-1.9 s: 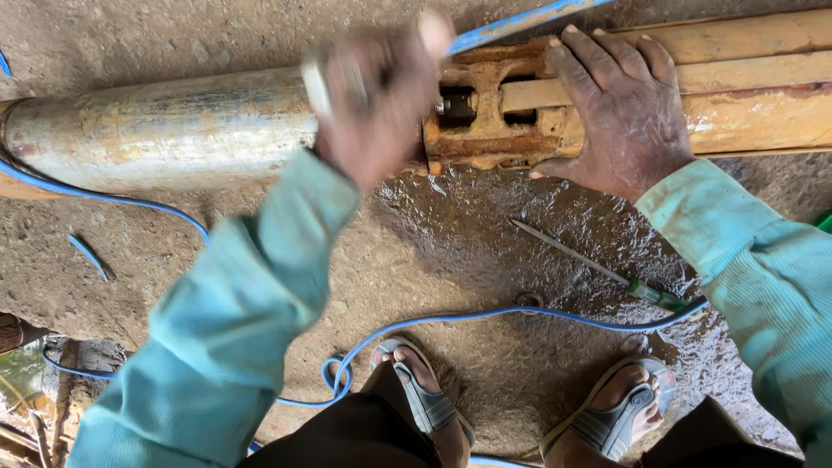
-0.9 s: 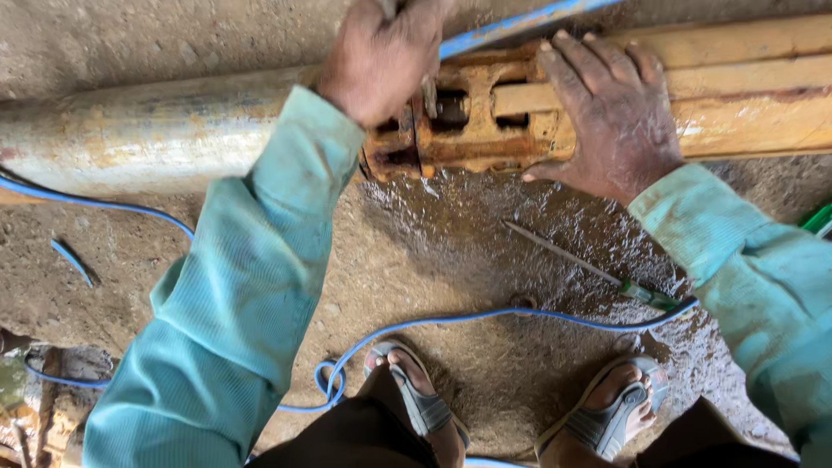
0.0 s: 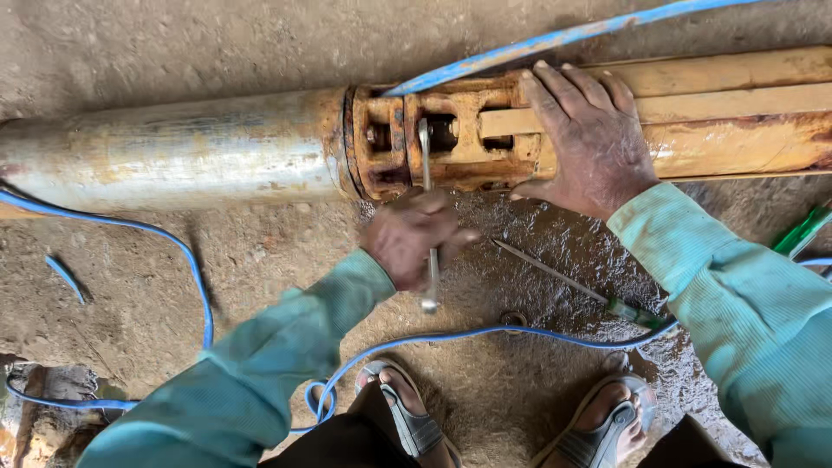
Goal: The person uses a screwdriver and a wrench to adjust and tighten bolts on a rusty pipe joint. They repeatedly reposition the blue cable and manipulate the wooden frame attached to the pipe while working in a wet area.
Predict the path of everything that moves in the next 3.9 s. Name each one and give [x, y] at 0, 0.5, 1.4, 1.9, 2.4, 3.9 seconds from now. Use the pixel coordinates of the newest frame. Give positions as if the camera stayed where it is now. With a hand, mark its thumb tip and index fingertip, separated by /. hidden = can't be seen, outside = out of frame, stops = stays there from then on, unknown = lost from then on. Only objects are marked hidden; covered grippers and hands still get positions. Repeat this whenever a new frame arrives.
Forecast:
steel combination wrench: [428, 214] [398, 205] [345, 110] [413, 225] [433, 218] [305, 117]
small metal nut: [425, 133] hidden hidden [425, 128] [425, 133] [453, 120]
left hand: [462, 218]/[442, 219] [459, 153]/[432, 176] [420, 94]/[411, 127] [450, 191]/[436, 210] [475, 230]/[458, 225] [302, 58]/[298, 91]
right hand: [517, 200]/[535, 75] [514, 203]/[534, 76] [516, 197]/[532, 75] [516, 198]/[534, 75] [519, 197]/[533, 72] [457, 128]/[465, 105]

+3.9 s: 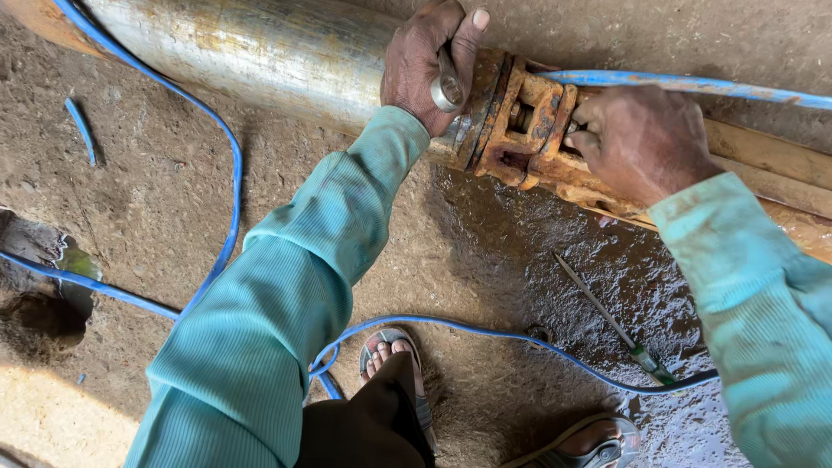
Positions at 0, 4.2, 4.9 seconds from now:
steel combination wrench: [449, 75] [482, 71] [459, 81]
left hand: [483, 15]/[451, 45] [506, 17]/[506, 33] [491, 30]/[478, 42]
right hand: [573, 144]/[589, 124] [588, 126]/[613, 111] [581, 133]/[598, 120]

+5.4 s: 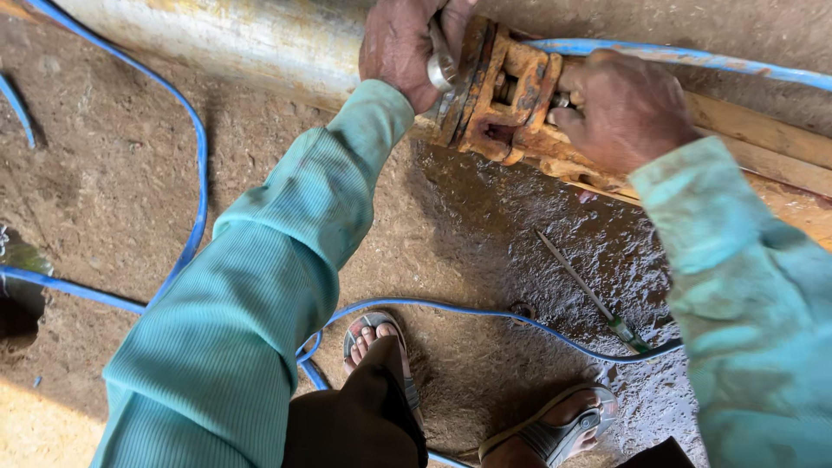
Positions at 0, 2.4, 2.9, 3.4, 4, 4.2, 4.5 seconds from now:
steel combination wrench: [441, 55] [481, 121] [525, 121] [509, 131] [538, 130] stops
rusty submersible pump: [530, 101] [524, 50] [523, 38] [525, 39] [522, 44] [548, 41] [518, 53]
small metal nut: [560, 100] [453, 305] stops
left hand: [474, 0]/[453, 14] [559, 84]/[505, 132] [599, 94]/[536, 120] [588, 109]/[531, 118] [635, 231]/[574, 212] [826, 141]/[673, 170] [683, 242]/[588, 228]
right hand: [559, 119]/[579, 101] [585, 158]/[634, 38] [588, 137]/[630, 28] [521, 151]/[521, 31] [521, 151]/[508, 53] [520, 118]/[526, 27] [512, 124]/[514, 58]

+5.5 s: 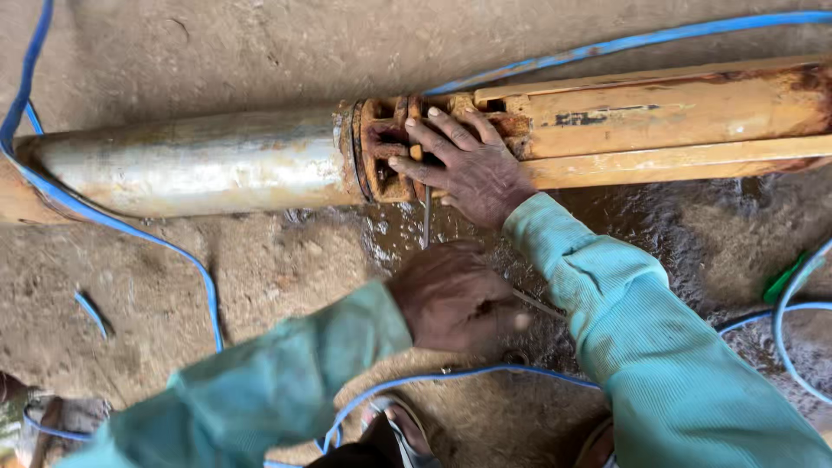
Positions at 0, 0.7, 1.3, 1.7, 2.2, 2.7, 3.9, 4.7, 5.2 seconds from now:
steel combination wrench: [426, 234] [422, 232] [418, 231] [387, 216] [405, 240] [395, 268] [422, 181] [443, 211] [428, 205]
left hand: [517, 326]/[485, 311] [511, 335]/[491, 325] [496, 333]/[455, 328] [439, 337]/[429, 327] [395, 242]/[399, 216] [388, 267]/[397, 248] [392, 189]/[367, 198] [488, 222]/[460, 241] [539, 239]/[490, 267]
right hand: [443, 200]/[396, 158] [437, 202]/[393, 164] [444, 217]/[396, 168] [449, 191]/[393, 151] [455, 206]/[407, 165] [518, 203]/[494, 124] [490, 198]/[490, 114] [443, 205]/[421, 154] [439, 202]/[406, 155]

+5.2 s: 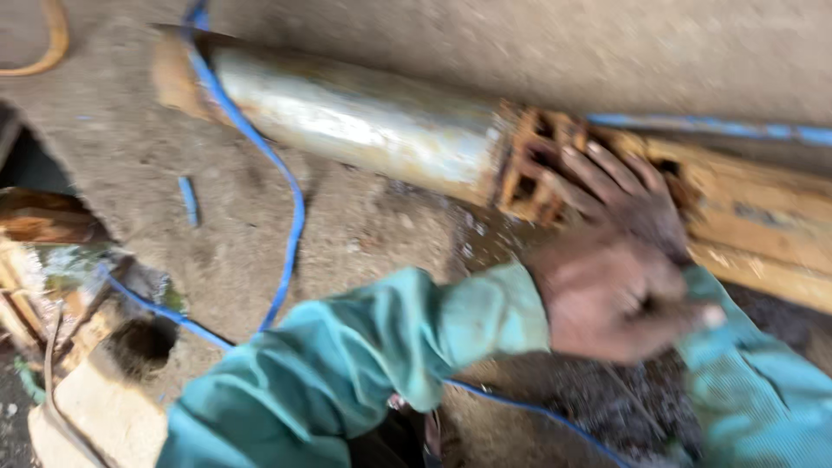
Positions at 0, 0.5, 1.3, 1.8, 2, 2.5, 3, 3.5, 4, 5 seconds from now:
steel combination wrench: [586, 248] [573, 236] [565, 307] [547, 278] [552, 261] [531, 254] [551, 260] [538, 244] [542, 249] [528, 227]
left hand: [703, 331]/[624, 331] [690, 350]/[604, 326] [735, 334]/[626, 307] [620, 416]/[594, 378] [618, 378]/[580, 359] [531, 285]/[512, 252] [550, 287]/[543, 263] [540, 255]/[528, 265] [538, 260]/[527, 252] [556, 224]/[553, 213]
right hand: [568, 238]/[552, 179] [565, 218]/[547, 176] [559, 230]/[530, 192] [550, 241]/[527, 195] [553, 247]/[534, 187] [640, 231]/[695, 138] [776, 239]/[829, 181] [761, 249]/[824, 187] stops

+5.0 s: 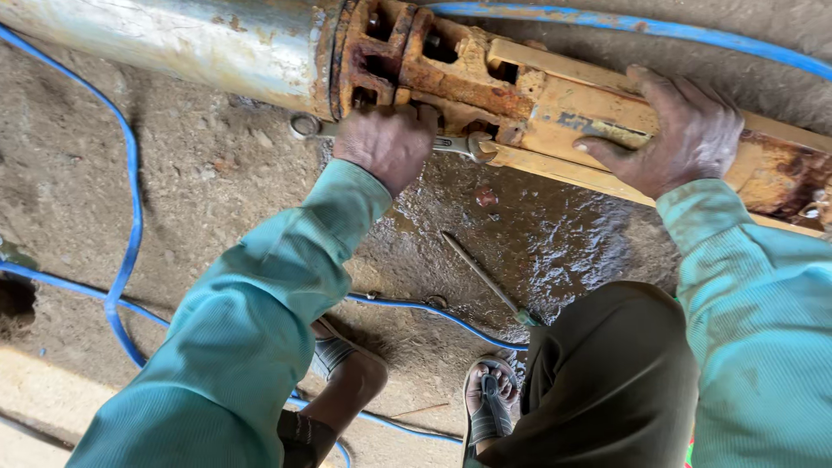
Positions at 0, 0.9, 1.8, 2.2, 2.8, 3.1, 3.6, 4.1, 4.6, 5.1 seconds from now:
steel combination wrench: [390, 137] [358, 139] [412, 137] [433, 114] [428, 125] [412, 132] [402, 133] [399, 139] [397, 146] [402, 140]
rusty submersible pump: [410, 68] [391, 67] [441, 69] [453, 51] [453, 63] [423, 64] stops
left hand: [412, 134]/[412, 121] [407, 127]/[390, 132] [432, 135]/[414, 159] [452, 115]/[437, 130] [448, 123]/[440, 132] [428, 132]/[424, 140] [426, 116]/[425, 101] [417, 121]/[414, 117] [422, 119]/[416, 118] [421, 117]/[423, 110]
right hand: [583, 151]/[634, 84] [562, 153]/[630, 73] [587, 138]/[629, 78] [613, 115]/[649, 63] [603, 132]/[650, 67] [585, 143]/[635, 81] stops

